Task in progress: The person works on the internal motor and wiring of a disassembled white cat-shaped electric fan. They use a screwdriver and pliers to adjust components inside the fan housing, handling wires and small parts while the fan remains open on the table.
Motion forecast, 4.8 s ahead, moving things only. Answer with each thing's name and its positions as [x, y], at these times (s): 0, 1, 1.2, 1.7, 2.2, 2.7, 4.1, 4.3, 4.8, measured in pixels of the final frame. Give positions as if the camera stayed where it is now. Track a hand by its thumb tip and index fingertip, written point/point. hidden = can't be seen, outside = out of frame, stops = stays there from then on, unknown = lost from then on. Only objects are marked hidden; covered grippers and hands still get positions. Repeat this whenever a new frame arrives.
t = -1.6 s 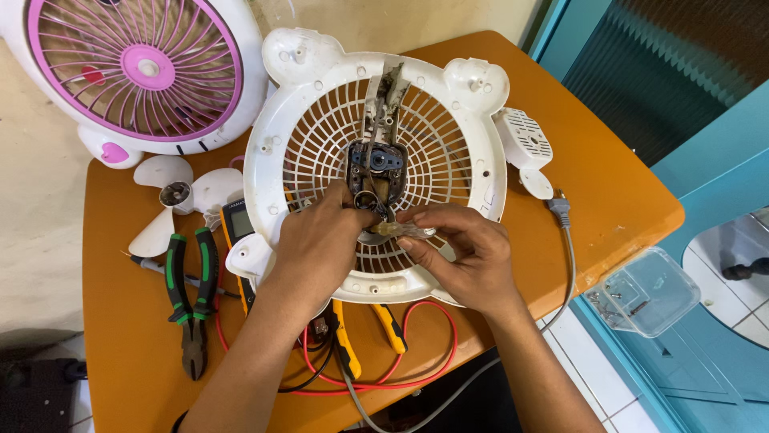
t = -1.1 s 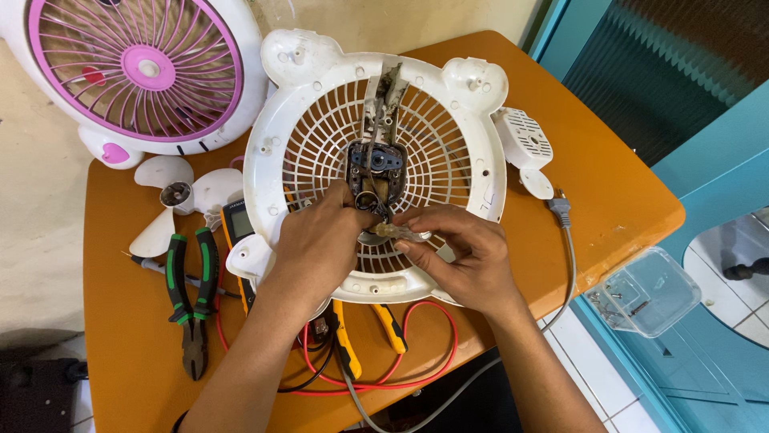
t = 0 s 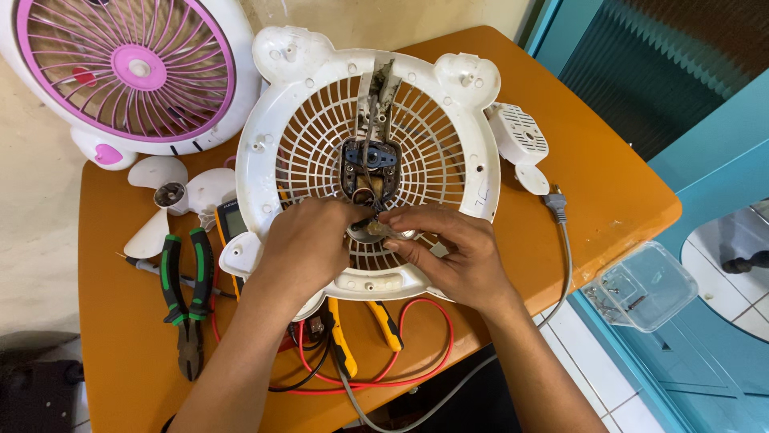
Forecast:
yellow and clear tester screwdriver: [384, 229] [392, 225] [399, 223] [396, 225] [423, 200] [428, 194] [403, 211] [404, 212] [398, 219]
left hand: [334, 240]/[370, 211] [340, 237]/[351, 217] [338, 233]/[346, 218] [338, 237]/[344, 222] [359, 232]/[349, 223] [353, 225]/[354, 224] [356, 212]/[361, 208] [353, 216]/[357, 216] [336, 233]/[359, 222]
right hand: [394, 248]/[393, 224] [399, 240]/[403, 215] [403, 236]/[408, 206] [391, 240]/[393, 217] [425, 211]/[447, 181] [432, 200]/[455, 169] [403, 225]/[408, 196] [404, 225]/[412, 194] [402, 232]/[407, 203]

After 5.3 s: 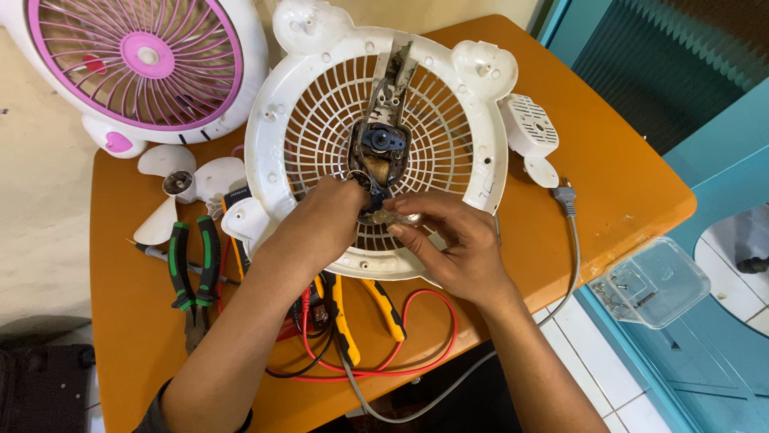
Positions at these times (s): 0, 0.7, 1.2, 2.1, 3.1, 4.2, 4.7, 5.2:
white rear fan housing with motor: [376, 155] [377, 156] [375, 156] [374, 156] [371, 155] [354, 160] [345, 165] [344, 166]
yellow and clear tester screwdriver: [392, 218] [390, 214] [392, 213] [394, 210] [413, 191] [442, 201] [432, 201] [430, 207]
left hand: [344, 217]/[360, 213] [345, 219]/[363, 212] [346, 219]/[365, 211] [350, 219]/[366, 205] [360, 210]/[362, 194] [331, 180]/[343, 174] [321, 177]/[331, 170] [328, 184]/[342, 179]
right hand: [396, 230]/[400, 205] [397, 228]/[402, 204] [397, 226]/[399, 203] [403, 224]/[406, 201] [435, 200]/[461, 175] [468, 208]/[496, 194] [450, 212]/[483, 200] [452, 213]/[482, 204]

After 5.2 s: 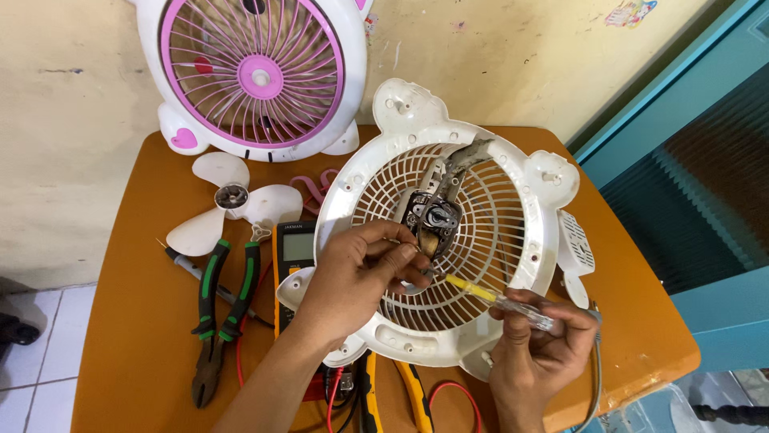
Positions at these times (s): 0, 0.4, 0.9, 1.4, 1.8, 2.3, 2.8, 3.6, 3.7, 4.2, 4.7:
yellow and clear tester screwdriver: [493, 297] [490, 293] [489, 297] [461, 303] [449, 299] [458, 295] [444, 298] [443, 306] [440, 306] [436, 304] [432, 303]
left hand: [409, 251]/[420, 249] [408, 251]/[416, 254] [409, 256]/[415, 259] [413, 255]/[419, 255] [422, 261]/[424, 267] [396, 234]/[394, 218] [351, 243]/[320, 190] [361, 233]/[341, 198] stops
right hand: [517, 311]/[545, 310] [516, 310]/[546, 308] [506, 308]/[532, 304] [460, 313]/[470, 295] [463, 310]/[466, 293] [472, 306]/[470, 291] [457, 307]/[459, 295] [455, 316]/[454, 304] [453, 317]/[451, 303] [446, 318]/[446, 302] [443, 317]/[443, 301]

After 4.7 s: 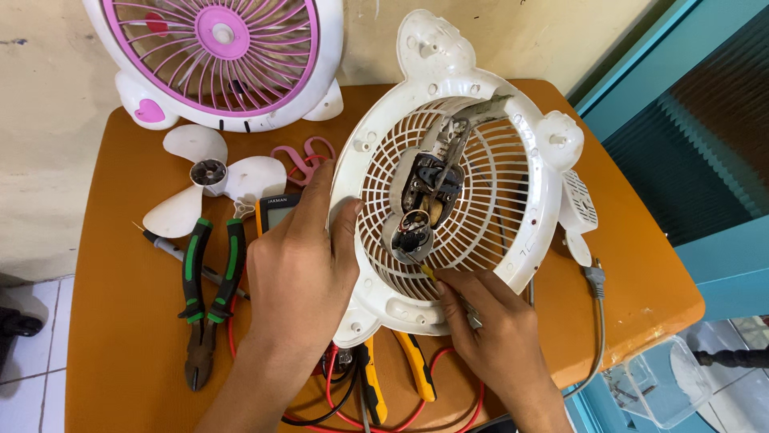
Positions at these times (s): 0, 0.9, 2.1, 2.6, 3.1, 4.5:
yellow and clear tester screwdriver: [431, 275] [429, 262] [425, 250] [437, 246] [400, 265] [397, 271]
right hand: [443, 290]/[443, 273] [440, 286]/[426, 258] [434, 266]/[442, 256] [447, 267]/[459, 244] [435, 273]/[422, 242] [430, 277]/[417, 246]

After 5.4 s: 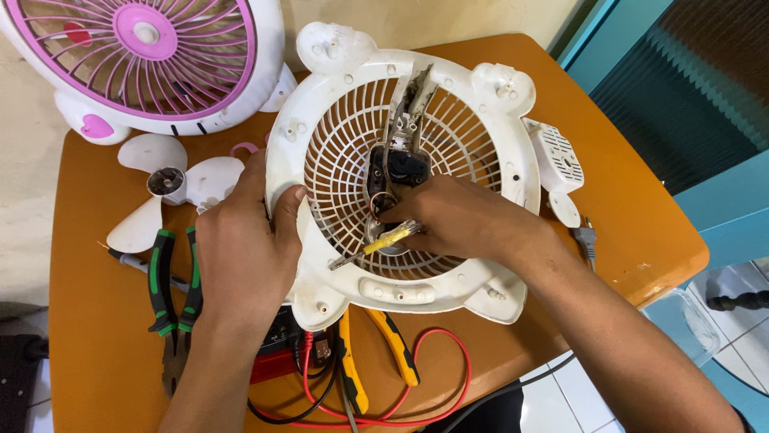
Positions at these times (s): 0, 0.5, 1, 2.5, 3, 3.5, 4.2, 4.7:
yellow and clear tester screwdriver: [383, 242] [382, 250] [382, 252] [376, 258] [389, 255] [431, 197] [481, 191] [446, 219]
left hand: [302, 188]/[272, 153] [303, 190]/[272, 149] [301, 190]/[266, 152] [369, 239]/[381, 233] [369, 248]/[396, 231] [370, 253]/[383, 240] [384, 280]/[385, 244] [371, 268]/[374, 249]
right hand: [408, 251]/[375, 220] [412, 254]/[375, 227] [411, 251]/[379, 240] [416, 245]/[399, 241] [422, 256]/[399, 242] [465, 228]/[459, 195] [493, 201]/[494, 179] [451, 224]/[446, 210]

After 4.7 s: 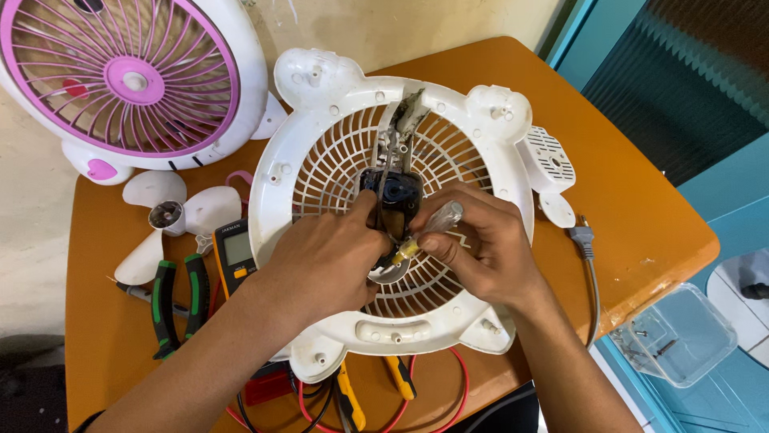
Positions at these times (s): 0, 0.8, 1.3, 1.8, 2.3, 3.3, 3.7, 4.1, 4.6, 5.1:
white rear fan housing with motor: [390, 214] [391, 212] [391, 212] [390, 212] [391, 211] [383, 202] [375, 201] stops
yellow and clear tester screwdriver: [423, 236] [413, 239] [412, 239] [406, 239] [388, 255] [371, 253] [367, 249] [371, 243] [375, 237] [367, 253]
left hand: [358, 287]/[360, 268] [357, 285]/[355, 267] [354, 285]/[355, 267] [353, 285]/[354, 257] [360, 282]/[363, 252] [366, 272]/[361, 244] [365, 270]/[352, 240] [366, 275]/[371, 239] [370, 277]/[361, 244] [365, 281]/[363, 248]
right hand: [427, 241]/[423, 227] [408, 250]/[413, 231] [404, 251]/[410, 231] [402, 259]/[399, 215] [409, 270]/[400, 245] [385, 264]/[385, 241] [376, 259]/[379, 238] [368, 256]/[370, 234] [373, 256]/[383, 234] [378, 269]/[396, 246]

